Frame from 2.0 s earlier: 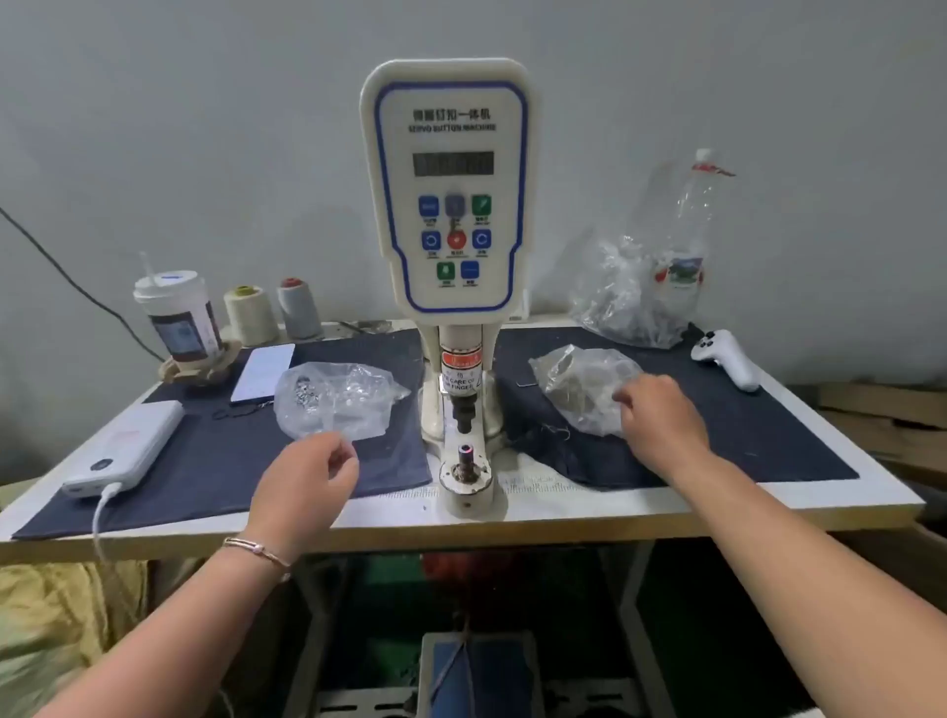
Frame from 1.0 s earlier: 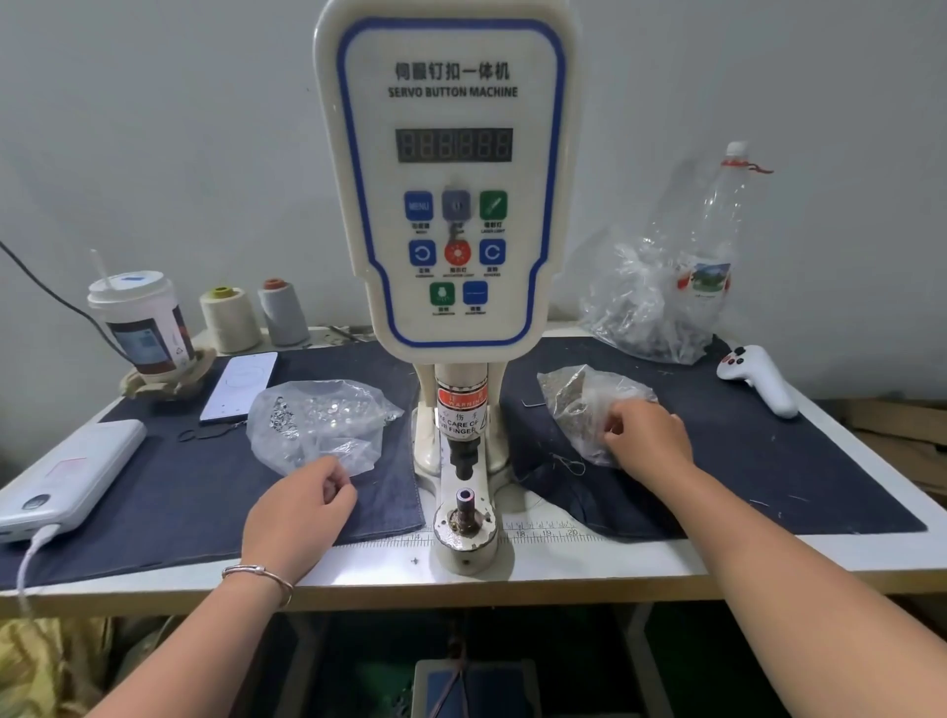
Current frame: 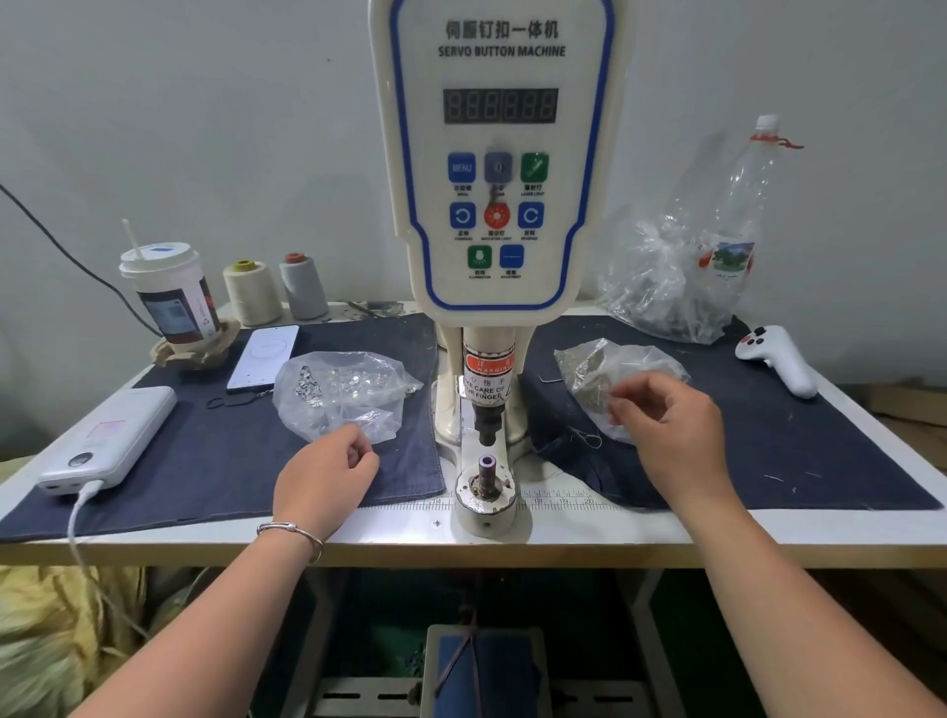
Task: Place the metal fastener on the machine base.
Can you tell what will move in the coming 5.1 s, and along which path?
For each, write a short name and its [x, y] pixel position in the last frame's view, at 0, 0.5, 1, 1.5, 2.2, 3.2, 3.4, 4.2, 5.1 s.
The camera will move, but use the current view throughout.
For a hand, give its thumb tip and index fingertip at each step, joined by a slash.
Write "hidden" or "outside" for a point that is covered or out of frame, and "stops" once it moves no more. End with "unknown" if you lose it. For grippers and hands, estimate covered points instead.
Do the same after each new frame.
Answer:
small metal fastener cap: hidden hidden [537, 436] [527, 440] [513, 444] [487, 446] [487, 445] hidden hidden
left hand: [366, 447]/[368, 459] [366, 448]/[368, 459] [368, 448]/[369, 458] [366, 449]/[368, 459] [366, 448]/[368, 458] [366, 450]/[368, 461] [366, 450]/[368, 461] [301, 383]/[313, 390] [300, 398]/[309, 394]
right hand: [617, 400]/[608, 397] [646, 406]/[649, 397] [543, 431]/[554, 423] [681, 427]/[689, 424] [516, 446]/[530, 435] [499, 460]/[508, 447] [501, 463]/[508, 453] [622, 421]/[614, 419] [615, 446]/[603, 447]

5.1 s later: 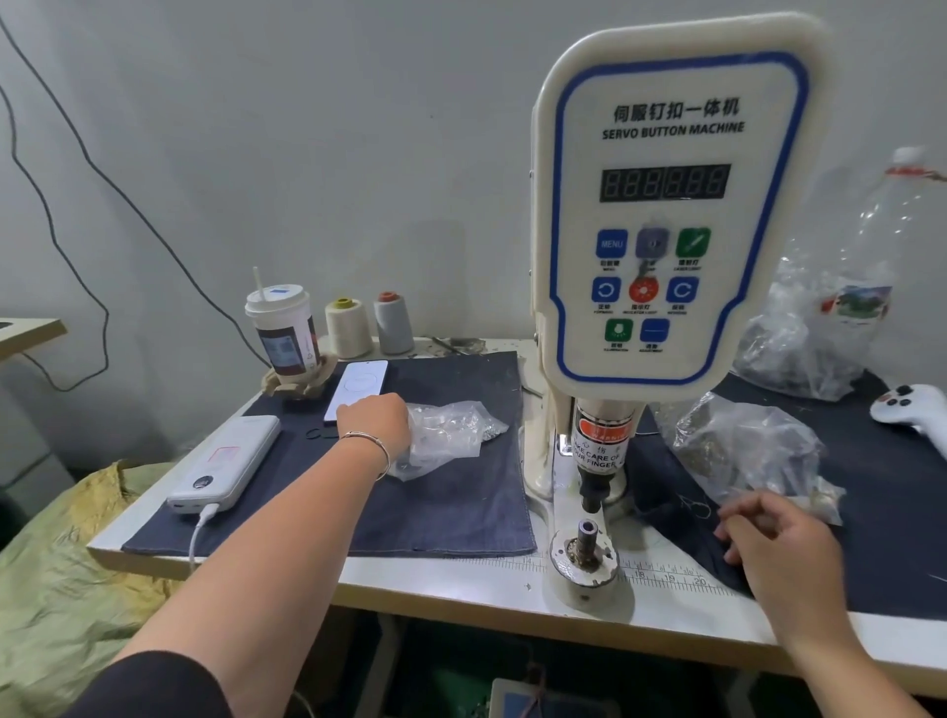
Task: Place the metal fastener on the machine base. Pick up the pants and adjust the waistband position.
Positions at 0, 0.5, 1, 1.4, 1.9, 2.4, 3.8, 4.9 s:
small silver fastener stud: hidden hidden hidden [439, 502] [583, 619] [612, 587] [586, 526] hidden
left hand: [391, 435]/[398, 431] [397, 432]/[401, 427] [393, 425]/[400, 436] [435, 495]/[423, 508] [573, 585]/[553, 594] [598, 565]/[581, 579] [454, 517]/[461, 519] outside
right hand: [731, 519]/[717, 520] [728, 519]/[715, 521] [727, 517]/[714, 522] [729, 526]/[726, 525] [599, 634]/[564, 613] [612, 589]/[606, 593] [581, 527]/[598, 526] outside

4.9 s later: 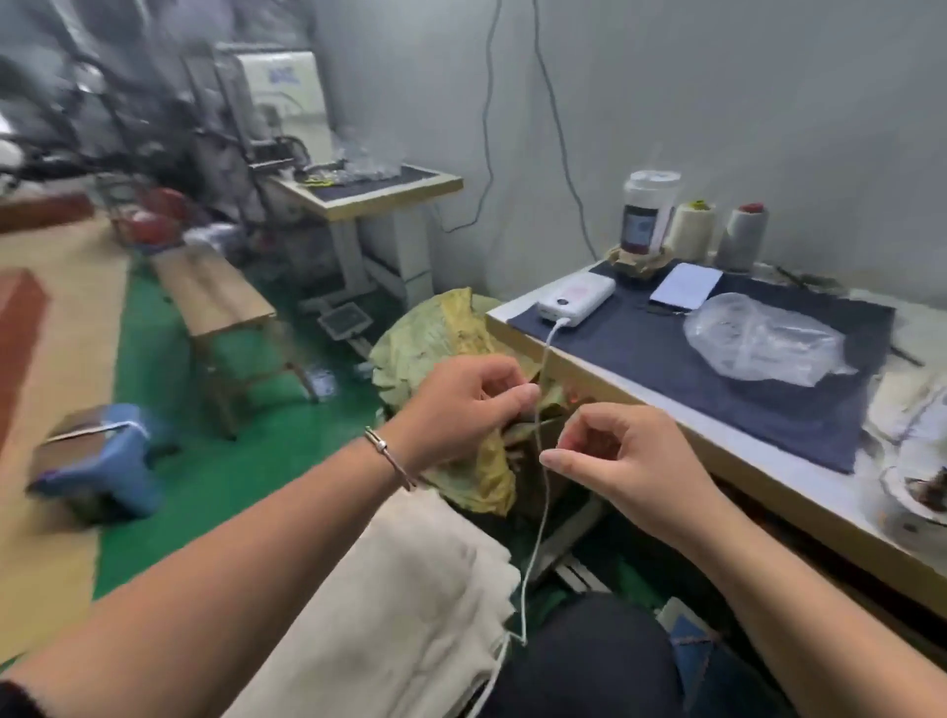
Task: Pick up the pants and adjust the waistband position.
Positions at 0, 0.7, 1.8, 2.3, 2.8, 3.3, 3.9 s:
cream pants: [388, 614] outside outside [756, 607] outside outside outside
left hand: [535, 388]/[521, 408] [225, 657]/[173, 605] outside [788, 104]/[869, 168] outside/[890, 699] outside outside
right hand: [535, 460]/[564, 472] [293, 619]/[340, 468] [260, 463]/[382, 370] [860, 308]/[735, 315] outside unknown

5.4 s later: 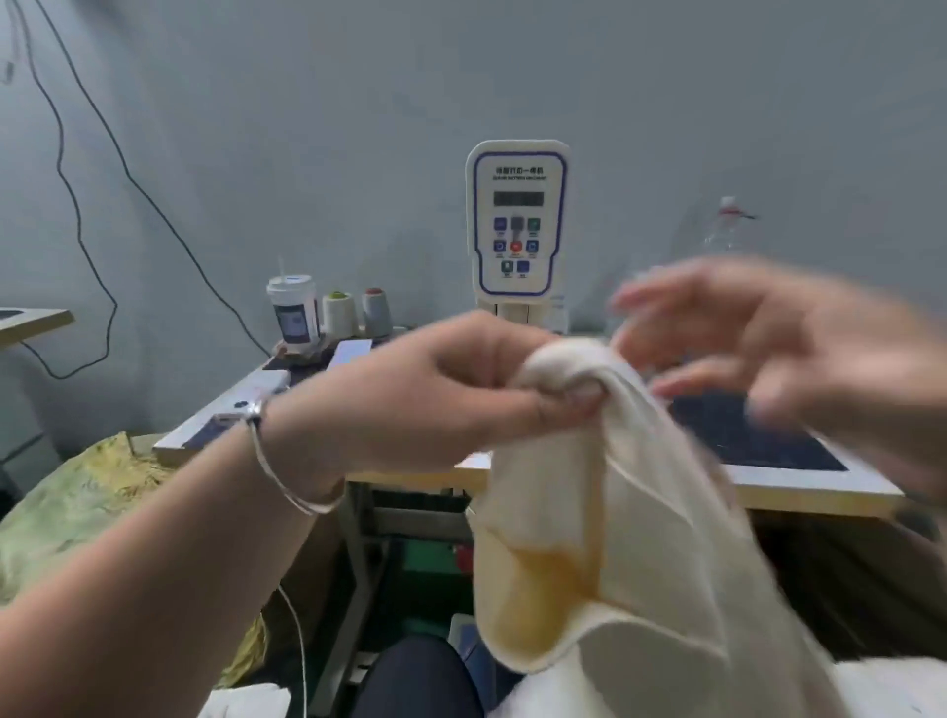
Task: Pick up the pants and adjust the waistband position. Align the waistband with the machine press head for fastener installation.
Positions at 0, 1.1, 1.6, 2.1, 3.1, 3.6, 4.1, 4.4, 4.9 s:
cream pants: hidden [604, 556] [633, 503] [642, 587] [533, 469] [532, 470] [521, 475] stops

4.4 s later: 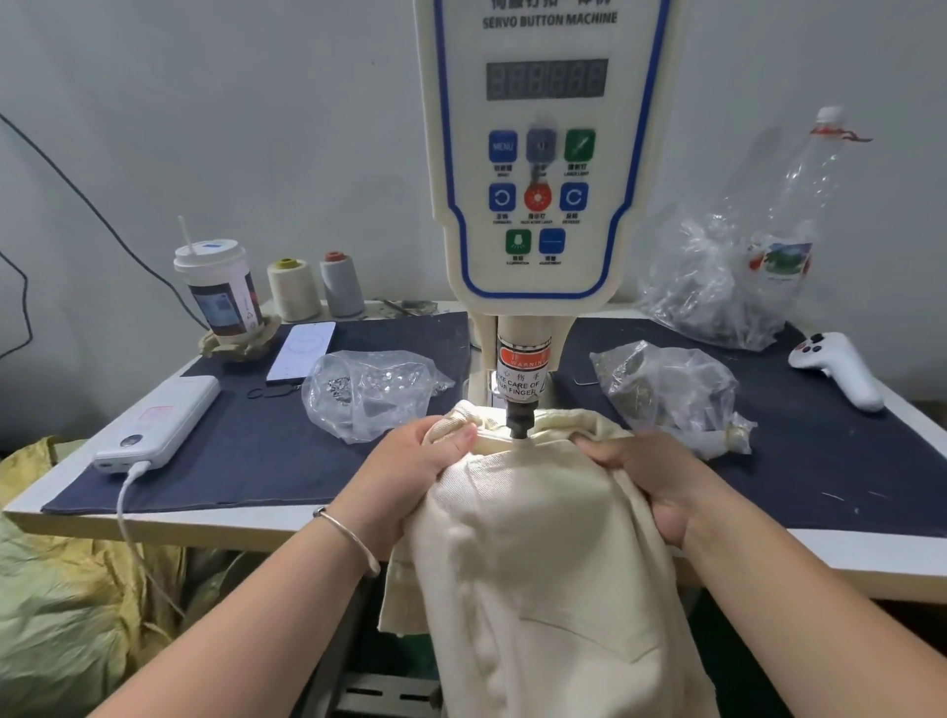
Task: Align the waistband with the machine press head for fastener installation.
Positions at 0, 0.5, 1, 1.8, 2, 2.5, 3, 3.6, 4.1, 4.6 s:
cream pants: [540, 570] [546, 566] [556, 560] [564, 562] [563, 565] [555, 567] [554, 563] [551, 556] [550, 560] [553, 575]
left hand: [477, 426]/[482, 434] [496, 454]/[484, 473] [461, 429]/[479, 439] [476, 418]/[449, 459] [478, 422]/[445, 459] [479, 429]/[446, 469] [479, 430]/[448, 468] [474, 435]/[445, 470] [474, 430]/[444, 468] [437, 454]/[426, 493]
right hand: [566, 444]/[562, 444] [593, 418]/[591, 427] [616, 414]/[621, 436] [628, 425]/[645, 449] [623, 430]/[647, 450] [638, 449]/[652, 453] [640, 447]/[653, 446] [645, 450]/[654, 448] [639, 449]/[649, 447] [608, 506]/[582, 512]

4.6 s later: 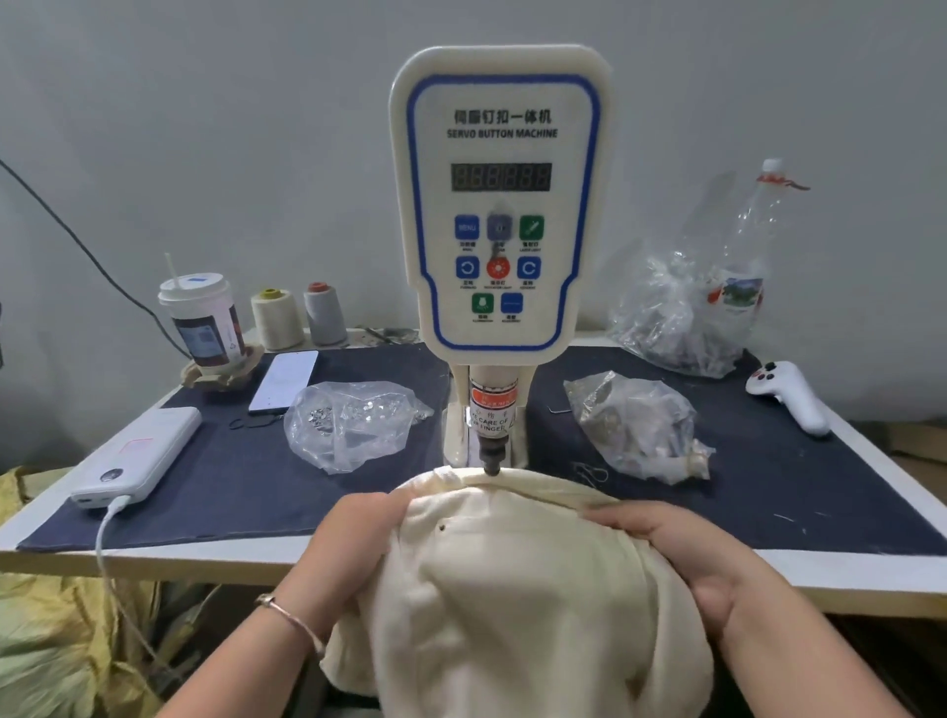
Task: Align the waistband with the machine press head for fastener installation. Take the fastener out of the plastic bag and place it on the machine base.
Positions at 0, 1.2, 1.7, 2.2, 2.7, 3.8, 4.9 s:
cream pants: [525, 600] outside [485, 642] [419, 637] [417, 642] [419, 654] [419, 653]
left hand: [416, 483]/[406, 522] outside/[520, 697] [448, 565]/[455, 565] [406, 502]/[407, 518] [407, 503]/[402, 518] stops
right hand: [575, 532]/[551, 538] [617, 475]/[618, 484] [635, 438]/[625, 439] [629, 441]/[630, 439] [640, 452]/[645, 439] [491, 480]/[493, 482] [524, 475]/[488, 474]

